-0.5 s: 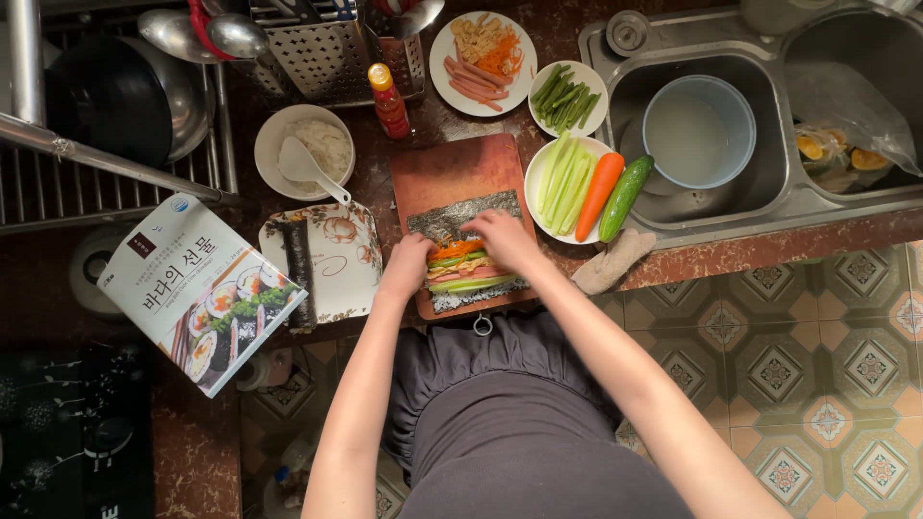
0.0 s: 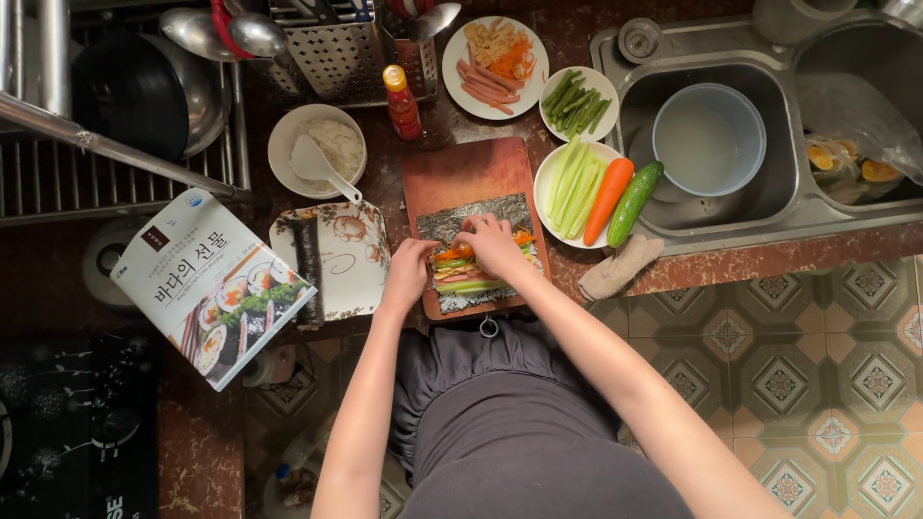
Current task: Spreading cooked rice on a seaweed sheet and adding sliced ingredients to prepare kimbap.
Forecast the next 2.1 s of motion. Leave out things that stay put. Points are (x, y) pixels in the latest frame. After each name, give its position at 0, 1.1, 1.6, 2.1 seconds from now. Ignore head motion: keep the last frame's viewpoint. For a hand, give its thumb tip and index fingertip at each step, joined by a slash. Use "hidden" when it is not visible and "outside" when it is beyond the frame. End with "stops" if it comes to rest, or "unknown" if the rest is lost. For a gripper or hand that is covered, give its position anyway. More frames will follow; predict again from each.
bunch of shredded carrot: (464, 251) (481, 247) (488, 242) (488, 242)
left hand: (424, 252)/(434, 243) (474, 265)/(463, 237) (466, 309)/(461, 296) (462, 311)/(471, 292)
right hand: (472, 267)/(457, 249) (506, 253)/(497, 242) (532, 285)/(536, 276) (532, 295)/(533, 285)

